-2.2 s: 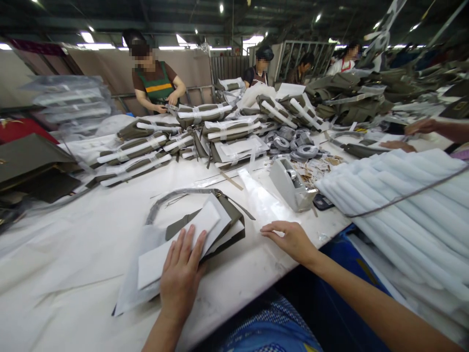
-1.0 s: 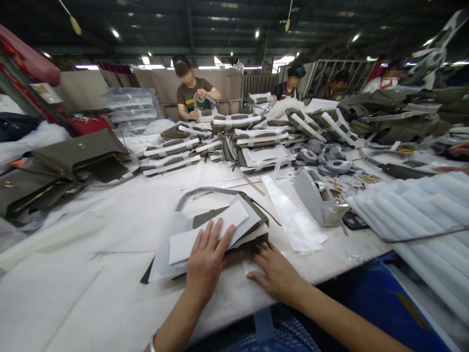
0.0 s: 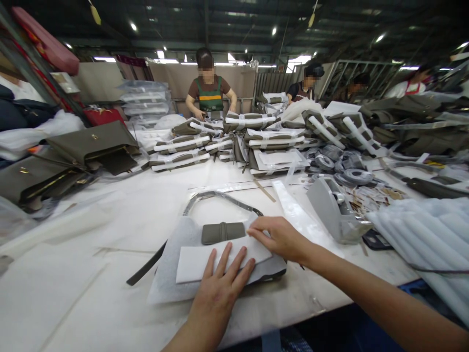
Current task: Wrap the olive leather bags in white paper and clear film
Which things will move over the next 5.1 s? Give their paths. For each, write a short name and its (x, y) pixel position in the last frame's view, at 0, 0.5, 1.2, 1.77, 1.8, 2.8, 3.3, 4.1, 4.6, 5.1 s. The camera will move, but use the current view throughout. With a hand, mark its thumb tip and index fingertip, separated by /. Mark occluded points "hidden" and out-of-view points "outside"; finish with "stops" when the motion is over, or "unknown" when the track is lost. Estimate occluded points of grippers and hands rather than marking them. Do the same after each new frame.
clear film strip: (265, 298) (263, 284) (249, 213) (252, 241) (252, 242) (253, 244) stops
left hand: (242, 282)/(253, 261) (242, 281)/(253, 261) (225, 280)/(252, 260) (227, 279)/(248, 257) (226, 280)/(248, 256) (245, 285)/(257, 267) (241, 284)/(257, 268) (249, 282)/(259, 267) (253, 283)/(259, 266) (254, 286)/(265, 269)
right hand: (249, 232)/(248, 236) (240, 217)/(246, 209) (246, 193)/(245, 195) (269, 264)/(251, 261) (269, 266)/(251, 263) (244, 239)/(240, 228) (260, 254)/(248, 245) (285, 308)/(273, 298) (272, 298)/(265, 293) (276, 304)/(269, 304)

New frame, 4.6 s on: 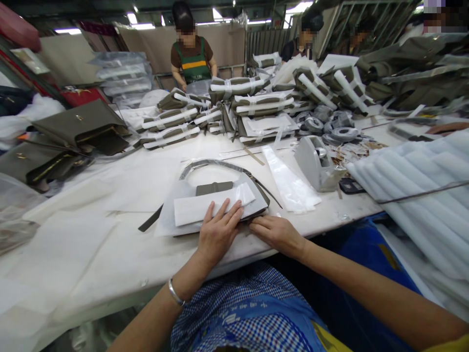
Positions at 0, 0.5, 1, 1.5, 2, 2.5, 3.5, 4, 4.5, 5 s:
clear film strip: (243, 196) (243, 196) (245, 198) (247, 202) (249, 206) (246, 199) (247, 201) (247, 198) stops
piece of clear tape: hidden hidden hidden hidden hidden hidden hidden hidden (323, 158) (347, 185)
left hand: (239, 223)/(244, 210) (240, 225)/(248, 210) (241, 224)/(249, 211) (238, 225)/(250, 213) (241, 226)/(253, 214) (241, 225)/(248, 217) (241, 223)/(245, 215) stops
right hand: (255, 231)/(250, 230) (257, 233)/(252, 235) (261, 239)/(250, 233) (259, 242)/(250, 241) (263, 232)/(252, 233) (249, 204)/(250, 206) (246, 201)/(246, 200) (332, 160)/(329, 158) (324, 147)/(323, 151) (352, 177)/(351, 185)

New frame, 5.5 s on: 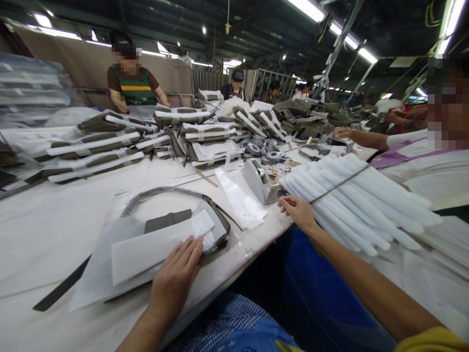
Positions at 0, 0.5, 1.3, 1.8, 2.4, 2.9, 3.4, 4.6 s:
piece of clear tape: (278, 203) (275, 215) (202, 239) (201, 239) (196, 234) (196, 232) (201, 230) hidden
left hand: (198, 259)/(203, 243) (197, 258)/(204, 244) (199, 256)/(202, 245) (207, 258)/(202, 247) (204, 253)/(203, 244) stops
right hand: (278, 199)/(280, 203) (276, 216)/(276, 216) (212, 256)/(211, 245) (209, 251)/(207, 242) (206, 236)/(206, 235) (199, 233)/(201, 221) (199, 230)/(184, 208) (193, 226)/(187, 212)

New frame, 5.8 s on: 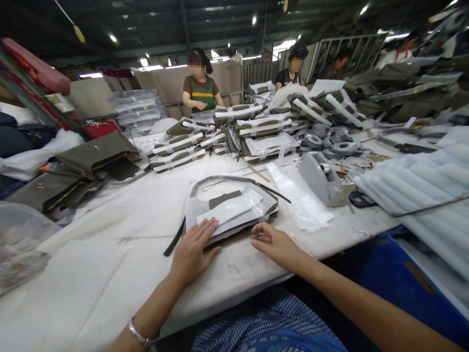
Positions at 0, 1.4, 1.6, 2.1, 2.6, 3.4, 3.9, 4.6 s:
olive leather bag in white paper: (229, 208) (224, 205) (222, 202) (229, 207) (232, 224) (235, 224) (240, 219) (242, 220)
white foam strip: (230, 209) (220, 198) (218, 194) (226, 204) (234, 221) (238, 222) (243, 217) (244, 219)
clear film strip: (254, 200) (241, 185) (238, 181) (250, 190) hidden hidden (267, 207) (268, 209)
clear film strip: hidden (281, 218) (277, 264) (226, 263) (204, 192) (194, 189) (212, 219) (218, 222)
left hand: (217, 245)/(217, 221) (201, 235)/(199, 214) (200, 233)/(196, 213) (213, 235)/(218, 219) (226, 250)/(236, 236) (228, 253)/(238, 241) (232, 254)/(235, 240) (232, 254)/(223, 235)
right hand: (253, 243)/(253, 236) (274, 247)/(270, 235) (250, 254)/(249, 225) (227, 262)/(220, 256) (214, 198)/(218, 194) (197, 185)/(199, 178) (217, 236)/(207, 236) (230, 246)/(224, 251)

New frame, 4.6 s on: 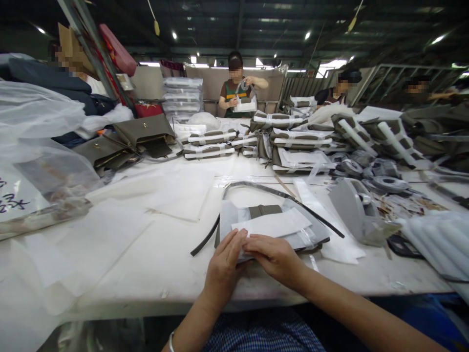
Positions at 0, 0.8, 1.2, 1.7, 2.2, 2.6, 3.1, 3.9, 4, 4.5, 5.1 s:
clear film strip: (243, 221) (241, 222) (245, 222) (244, 219) (247, 213) (247, 213) (247, 214) (247, 211) (246, 210) (245, 210) (247, 214)
left hand: (249, 257)/(246, 235) (248, 257)/(256, 241) (248, 258)/(257, 240) (248, 254)/(256, 235) (250, 245)/(258, 227) (250, 248)/(259, 230) (249, 249)/(257, 231) (246, 245)/(256, 227) stops

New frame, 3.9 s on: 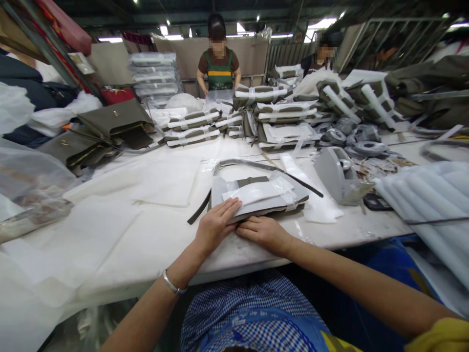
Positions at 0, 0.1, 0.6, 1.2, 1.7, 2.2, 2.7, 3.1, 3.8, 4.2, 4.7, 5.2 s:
clear film strip: (284, 189) (283, 188) (285, 188) (283, 187) (282, 188) (279, 185) (277, 183) (277, 182) (278, 182) (282, 182) stops
right hand: (243, 237)/(237, 233) (242, 249)/(235, 236) (240, 234)/(241, 233) (248, 246)/(243, 246) (249, 221)/(241, 221) (242, 206)/(238, 208) (236, 204)/(239, 206) (237, 204)/(238, 204) (234, 204)/(236, 204) (243, 191)/(240, 191) (350, 165)/(350, 173) (357, 156)/(354, 161)

